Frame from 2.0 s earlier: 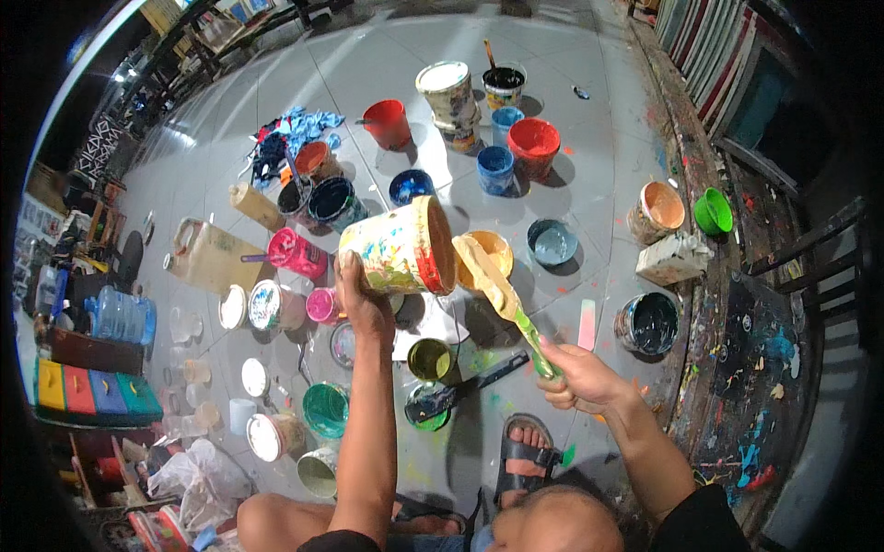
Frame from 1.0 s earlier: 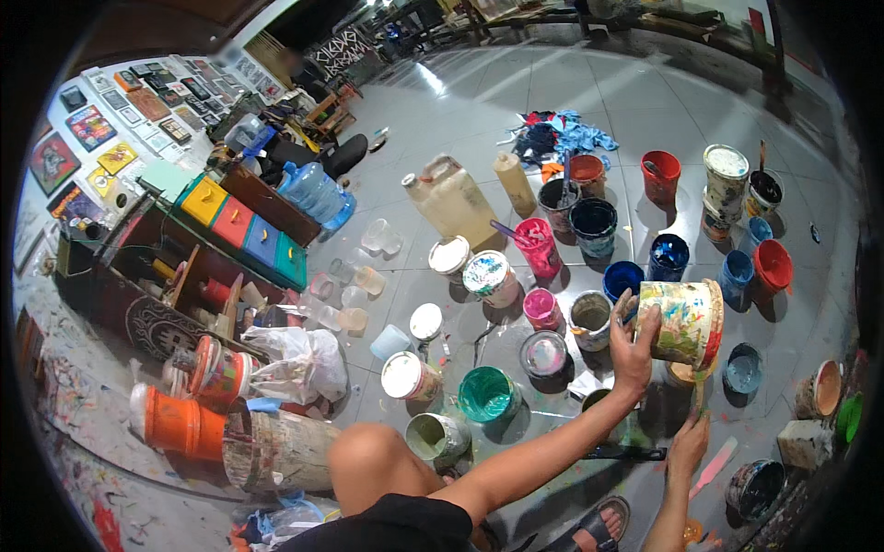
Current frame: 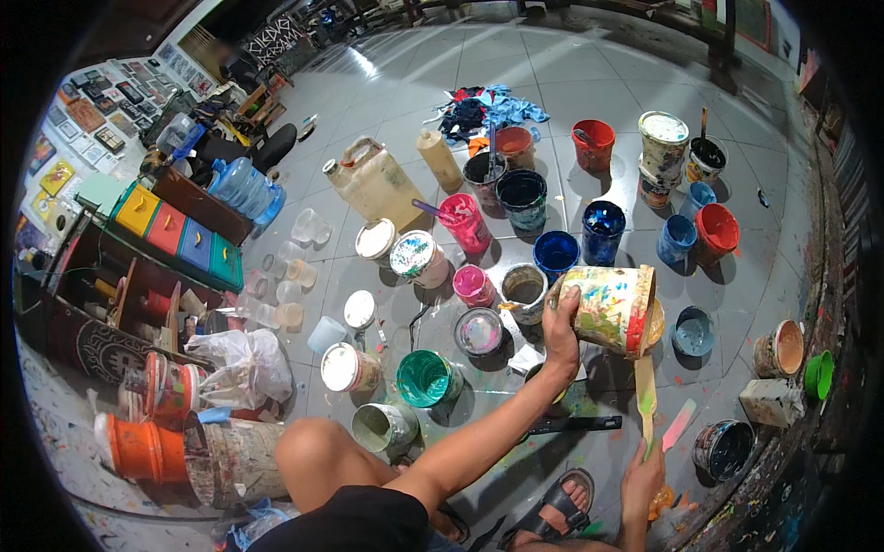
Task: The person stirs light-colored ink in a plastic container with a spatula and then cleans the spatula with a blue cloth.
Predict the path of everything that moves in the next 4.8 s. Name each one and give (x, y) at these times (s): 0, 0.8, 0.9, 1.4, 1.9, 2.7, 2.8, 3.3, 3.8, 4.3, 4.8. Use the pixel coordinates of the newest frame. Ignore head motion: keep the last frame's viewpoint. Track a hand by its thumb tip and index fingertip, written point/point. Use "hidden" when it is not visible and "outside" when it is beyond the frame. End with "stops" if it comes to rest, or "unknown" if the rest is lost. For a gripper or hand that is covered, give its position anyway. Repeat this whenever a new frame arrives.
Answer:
paint-splattered tub with red-stained rim: (608, 309) (605, 340) (609, 341) (612, 355) (638, 352) (634, 343) (623, 335) (600, 330) (599, 342) (599, 317) (608, 331)
green-handled ink spatula: (645, 391) (689, 377) (700, 363) (674, 388) (681, 406) (666, 386) (673, 367) (630, 394) (593, 424) (666, 366) (668, 341)
left hand: (571, 292)/(574, 278) (567, 294)/(598, 290) (572, 294)/(598, 290) (564, 310)/(597, 295) (568, 301)/(615, 308) (595, 304)/(626, 305) (579, 298)/(618, 297) (549, 298)/(594, 288) (556, 304)/(596, 292) (556, 286)/(597, 294) (570, 304)/(598, 294)
right hand: (645, 444)/(651, 445) (740, 447)/(746, 412) (745, 411)/(749, 388) (688, 417)/(693, 417) (688, 432)/(697, 432) (691, 414)/(693, 411) (701, 405)/(703, 404) (636, 412)/(639, 419) (602, 429)/(590, 461) (686, 417)/(695, 419) (686, 380)/(688, 374)

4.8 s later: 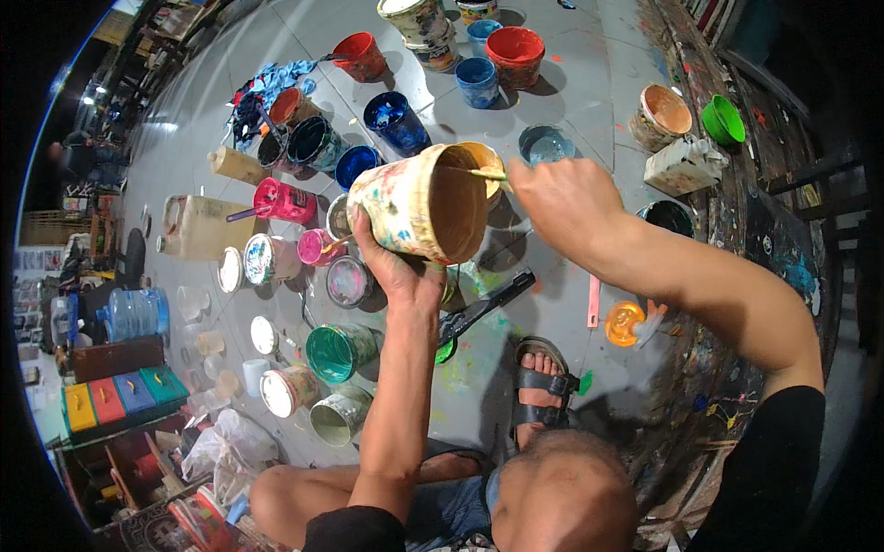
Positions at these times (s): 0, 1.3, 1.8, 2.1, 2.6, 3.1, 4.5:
paint-splattered tub with red-stained rim: (420, 206) (269, 113) (135, 326) (138, 442) (193, 507) (185, 469) hidden
green-handled ink spatula: (488, 174) (501, 192) (525, 226) (557, 227) (571, 169) (566, 176) (509, 189)
left hand: (356, 211)/(390, 181) (197, 122)/(248, 106) (101, 353)/(122, 324) (122, 477)/(134, 449) (177, 523)/(184, 513) (195, 464)/(171, 476) (207, 367)/(183, 355)
right hand: (538, 197)/(538, 190) (542, 227)/(548, 221) (575, 269)/(580, 256) (597, 257)/(604, 247) (611, 218)/(621, 210) (605, 230)/(622, 217) (559, 211)/(585, 209)

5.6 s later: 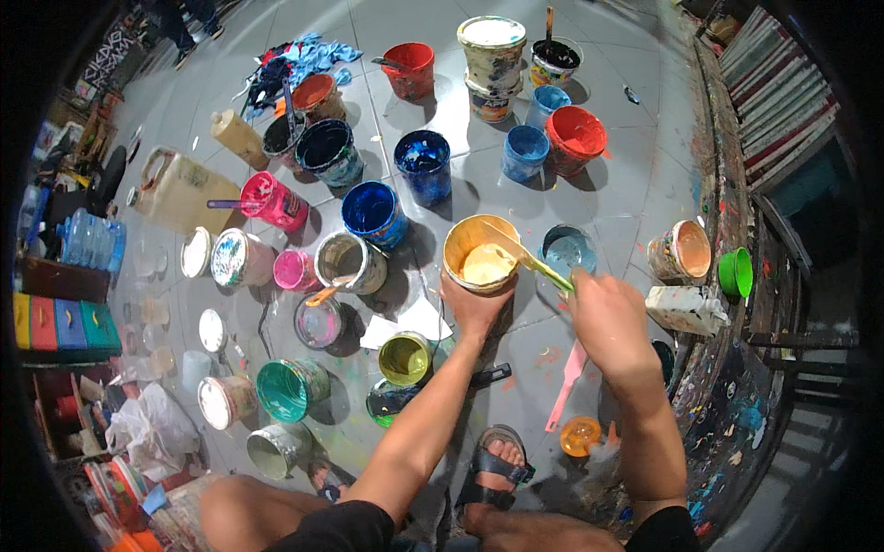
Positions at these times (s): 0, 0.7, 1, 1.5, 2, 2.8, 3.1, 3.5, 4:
white tub of pale yellow ink: (482, 255) (502, 335) (496, 336) (448, 352) (438, 382) (457, 369) (461, 366) (475, 365) (471, 386)
green-handled ink spatula: (532, 261) (567, 389) (601, 381) (532, 347) (488, 453) (482, 371) (490, 376) (480, 387) (493, 367)
left hand: (512, 282)/(461, 259) (419, 322)/(493, 293) (422, 316)/(465, 295) (383, 323)/(423, 277) (370, 336)/(404, 285) (402, 337)/(447, 305) (402, 335)/(443, 306) (422, 342)/(467, 312) (417, 348)/(453, 326)
right hand: (584, 294)/(585, 291) (647, 462)/(660, 463) (687, 438)/(691, 425) (642, 373)/(651, 381) (517, 470)/(556, 499) (533, 410)/(547, 408) (538, 413)/(547, 399) (537, 414)/(539, 396) (552, 393)/(564, 389)

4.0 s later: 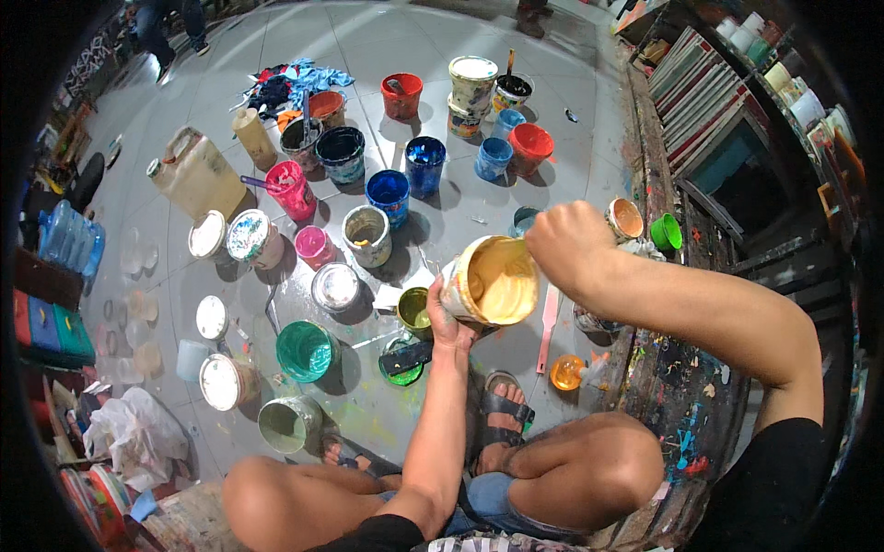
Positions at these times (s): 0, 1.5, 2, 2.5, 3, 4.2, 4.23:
white tub of pale yellow ink: (490, 282) (480, 274) (479, 277) (474, 279) (466, 281) (459, 264) (455, 259)
green-handled ink spatula: (510, 248) (500, 288) (489, 265) (505, 258) (482, 295) (491, 216) (494, 213)
left hand: (438, 275)/(463, 258) (425, 270)/(450, 252) (430, 272)/(455, 252) (423, 275)/(451, 254) (416, 277)/(440, 256) (400, 263)/(422, 239) (396, 260)/(417, 234)
right hand: (551, 256)/(557, 255) (543, 301)/(546, 297) (523, 270)/(525, 269) (539, 267)/(542, 262) (522, 315)/(529, 311) (548, 212)/(557, 211) (552, 216)/(560, 215)

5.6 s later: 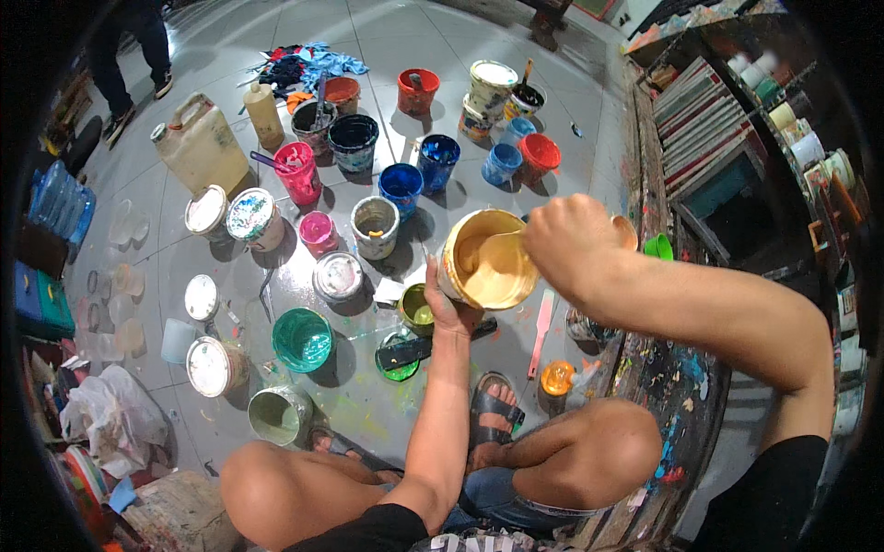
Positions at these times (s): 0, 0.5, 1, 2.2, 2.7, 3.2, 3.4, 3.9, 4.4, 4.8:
white tub of pale yellow ink: (488, 261) (476, 257) (467, 247) (456, 220) (453, 258) (439, 251) (478, 260) (484, 288) (469, 272) (471, 280)
green-handled ink spatula: (508, 240) (501, 283) (512, 237) (507, 179) (501, 289) (505, 218) (545, 230) (560, 256) (548, 251) (546, 269)
left hand: (425, 258)/(463, 237) (425, 258)/(460, 235) (427, 246)/(470, 230) (393, 225)/(411, 199) (389, 244)/(415, 213) (403, 255)/(429, 231) (420, 249)/(449, 232) (430, 267)/(474, 249) (421, 262)/(451, 245) (424, 269)/(458, 252)
right hand: (548, 266)/(549, 262) (552, 282)/(551, 274) (578, 211)/(587, 204) (562, 183)/(571, 184) (535, 291)/(556, 322) (547, 190)/(547, 161) (574, 189)/(560, 167) (567, 285)/(542, 268) (581, 249)/(543, 250) (559, 276)/(546, 290)

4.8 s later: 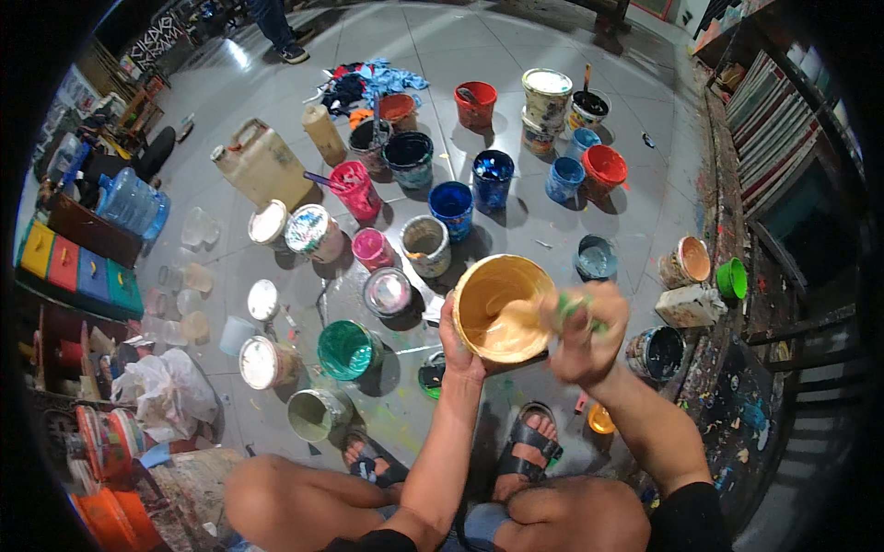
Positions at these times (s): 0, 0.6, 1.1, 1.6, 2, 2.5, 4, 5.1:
white tub of pale yellow ink: (503, 309) (516, 320) (553, 330) (556, 334) (553, 335) (561, 348) (538, 334) (553, 341)
green-handled ink spatula: (547, 312) (566, 369) (570, 346) (597, 317) (582, 374) (598, 343) (587, 307) (590, 333)
left hand: (453, 296)/(491, 279) (469, 305)/(505, 291) (492, 305)/(528, 297) (506, 312)/(538, 305) (501, 311)/(538, 306) (505, 314)/(540, 312) (507, 307)/(537, 305) (512, 308)/(544, 303)
right hand: (551, 325)/(553, 334) (605, 374)/(577, 371) (599, 356)/(583, 358) (660, 361)/(619, 355) (651, 373)/(607, 369) (632, 350)/(621, 362) (612, 317)/(594, 316) (587, 350)/(579, 335)

